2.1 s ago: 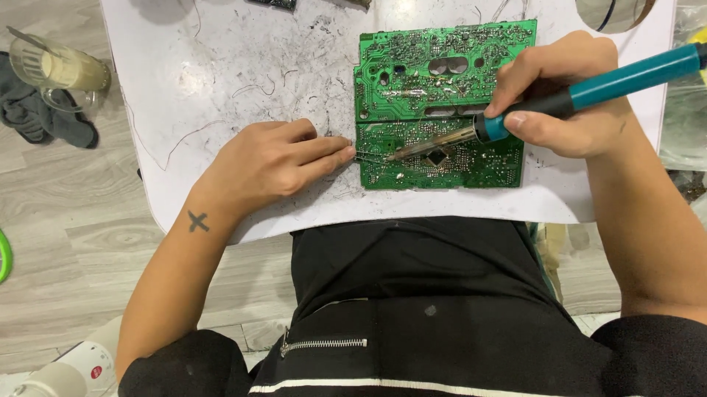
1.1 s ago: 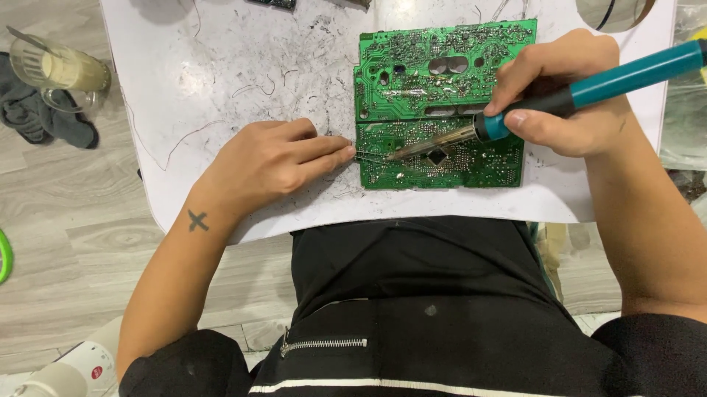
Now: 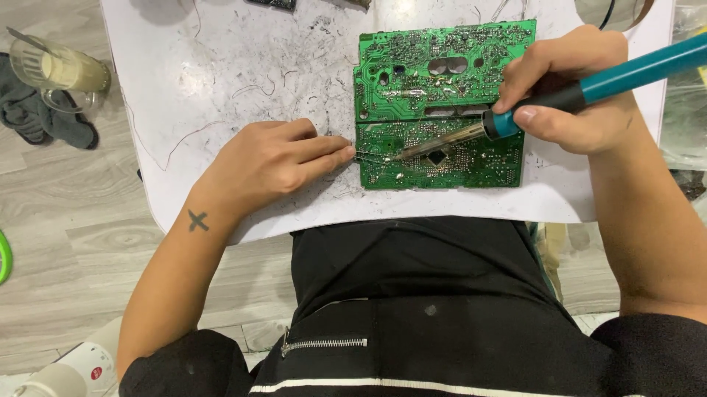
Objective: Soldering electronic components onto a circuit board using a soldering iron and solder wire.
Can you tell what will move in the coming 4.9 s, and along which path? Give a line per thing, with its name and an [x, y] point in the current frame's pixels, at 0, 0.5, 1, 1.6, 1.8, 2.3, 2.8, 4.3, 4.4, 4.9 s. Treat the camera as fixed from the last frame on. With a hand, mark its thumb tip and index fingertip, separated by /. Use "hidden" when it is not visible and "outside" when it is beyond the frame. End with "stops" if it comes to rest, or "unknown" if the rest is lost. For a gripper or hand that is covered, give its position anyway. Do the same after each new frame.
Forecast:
teal soldering iron: [550, 104] [547, 105] [549, 102] [547, 103] [549, 102] [579, 78] [580, 71] [569, 33] [565, 33] [559, 30]
left hand: [323, 153]/[343, 152] [324, 153]/[343, 152] [322, 152]/[342, 151] [321, 156]/[343, 151] [320, 156]/[343, 149] [322, 158]/[345, 152] [336, 162]/[350, 161] [322, 155]/[345, 158] stops
right hand: [522, 121]/[511, 107] [520, 122]/[507, 111] [524, 118]/[511, 107] [516, 120]/[507, 110] [518, 117]/[508, 110] [546, 87]/[531, 75] [540, 65]/[527, 67] [559, 10]/[536, 14] [558, 11]/[535, 14] [552, 3]/[530, 10]

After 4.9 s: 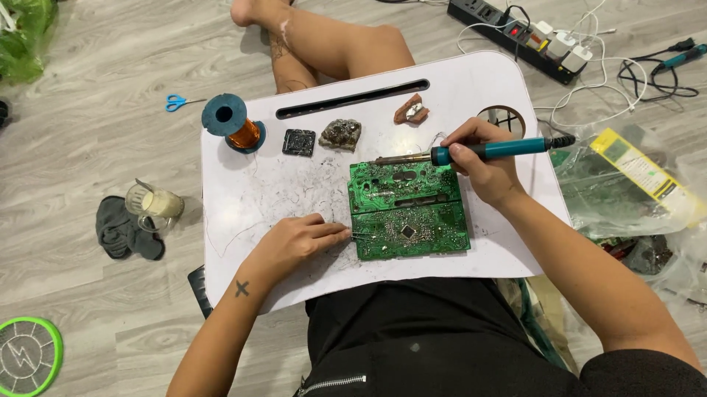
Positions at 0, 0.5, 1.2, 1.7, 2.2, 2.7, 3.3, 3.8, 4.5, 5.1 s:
green circuit board: [408, 207] [408, 207] [408, 207] [408, 207] [409, 205] [396, 206] [388, 203] [390, 203] [405, 199] [402, 194]
metal tweezers: [357, 236] [358, 234] [326, 209] [295, 191] stops
left hand: [333, 235]/[347, 234] [336, 233]/[347, 231] [313, 209]/[318, 202] [362, 263]/[344, 261] [384, 264]/[378, 268] [325, 238]/[319, 245] [340, 244]/[334, 237] [338, 242]/[337, 233] [358, 235]/[333, 197] [358, 228]/[335, 191]
right hand: [452, 141]/[445, 145] [457, 141]/[451, 144] [456, 144]/[451, 145] [459, 144]/[456, 142] [460, 144]/[457, 140] [453, 145]/[448, 141] [459, 142]/[453, 137] [458, 142]/[452, 137] [472, 131]/[457, 123] [475, 131]/[458, 125]

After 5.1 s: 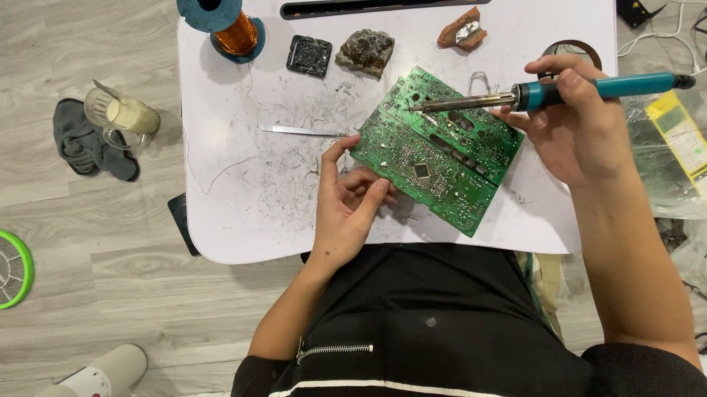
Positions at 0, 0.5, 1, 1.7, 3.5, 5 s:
teal soldering iron: [546, 94] [549, 89] [557, 84] [585, 63] [491, 13] [464, 18]
green circuit board: [437, 150] [424, 164] stops
left hand: [384, 188]/[358, 138] [356, 209]/[349, 177] [342, 199]/[349, 182] [356, 201]/[349, 189] [365, 84]/[388, 19] [349, 213]/[332, 185]
right hand: [565, 77]/[538, 66] [574, 68]/[542, 67] [581, 65]/[548, 65] [618, 46]/[590, 43] outside/[545, 1] [423, 189]/[431, 159]

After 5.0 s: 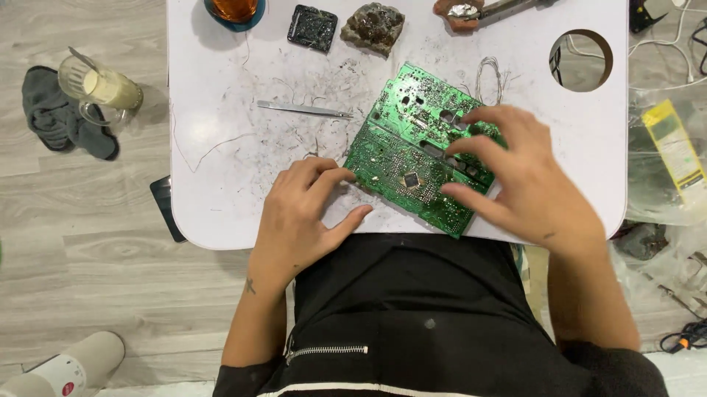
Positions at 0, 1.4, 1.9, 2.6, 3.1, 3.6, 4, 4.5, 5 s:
green circuit board: [429, 149] [440, 156] stops
left hand: [365, 205]/[350, 175] [358, 168]/[359, 163] [372, 166]/[367, 145] [355, 169]/[353, 156] [355, 167]/[360, 155] [361, 167]/[363, 161] [365, 166]/[363, 165] [359, 172]/[365, 162] [355, 164]/[360, 151]
right hand: [445, 186]/[455, 154] [363, 170]/[378, 166] [374, 173]/[379, 174] [395, 166]/[397, 164] [397, 183]/[398, 178] [397, 191]/[402, 191] [406, 193]/[409, 194] [406, 183]/[413, 181] [411, 170]/[422, 169]

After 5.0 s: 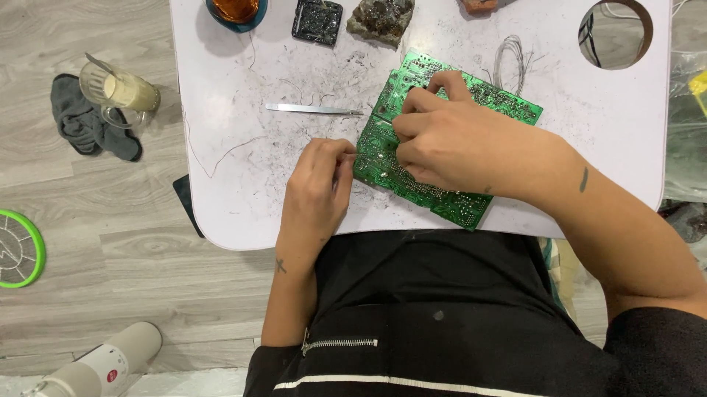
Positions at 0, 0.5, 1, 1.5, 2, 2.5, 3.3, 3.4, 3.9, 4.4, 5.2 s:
green circuit board: [446, 141] [445, 138] [440, 140] [440, 141] [430, 140] stops
left hand: [350, 161]/[353, 148] [361, 161]/[361, 153] [378, 174]/[380, 172] [341, 152]/[361, 158] [365, 159]/[358, 171] [366, 152]/[361, 162] [337, 107]/[337, 111] [329, 119]/[350, 107] [358, 160]/[364, 155] [370, 157]/[357, 157] [353, 153]/[372, 146]
right hand: [411, 163]/[423, 161] [397, 166]/[396, 158] [382, 130]/[390, 137] [397, 114]/[405, 137] [420, 193]/[421, 96] [436, 226]/[427, 115] [448, 229]/[429, 119] stops

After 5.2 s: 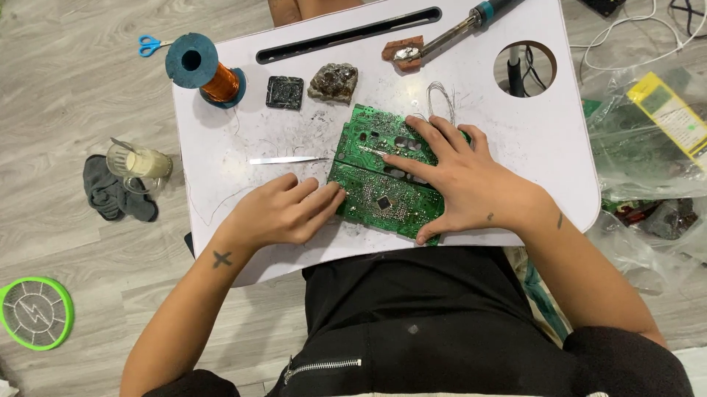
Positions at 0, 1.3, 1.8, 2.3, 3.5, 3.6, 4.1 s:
left hand: [324, 195]/[339, 187] [332, 197]/[342, 188] [337, 205]/[343, 198] [331, 205]/[332, 205] [313, 204]/[318, 185] [314, 200]/[318, 190] [319, 194]/[318, 197]
right hand: [421, 251]/[387, 157] [421, 250]/[386, 156] [422, 248]/[387, 156] [422, 250]/[386, 160] [414, 243]/[384, 158] [409, 238]/[381, 159] [339, 192]/[301, 164]

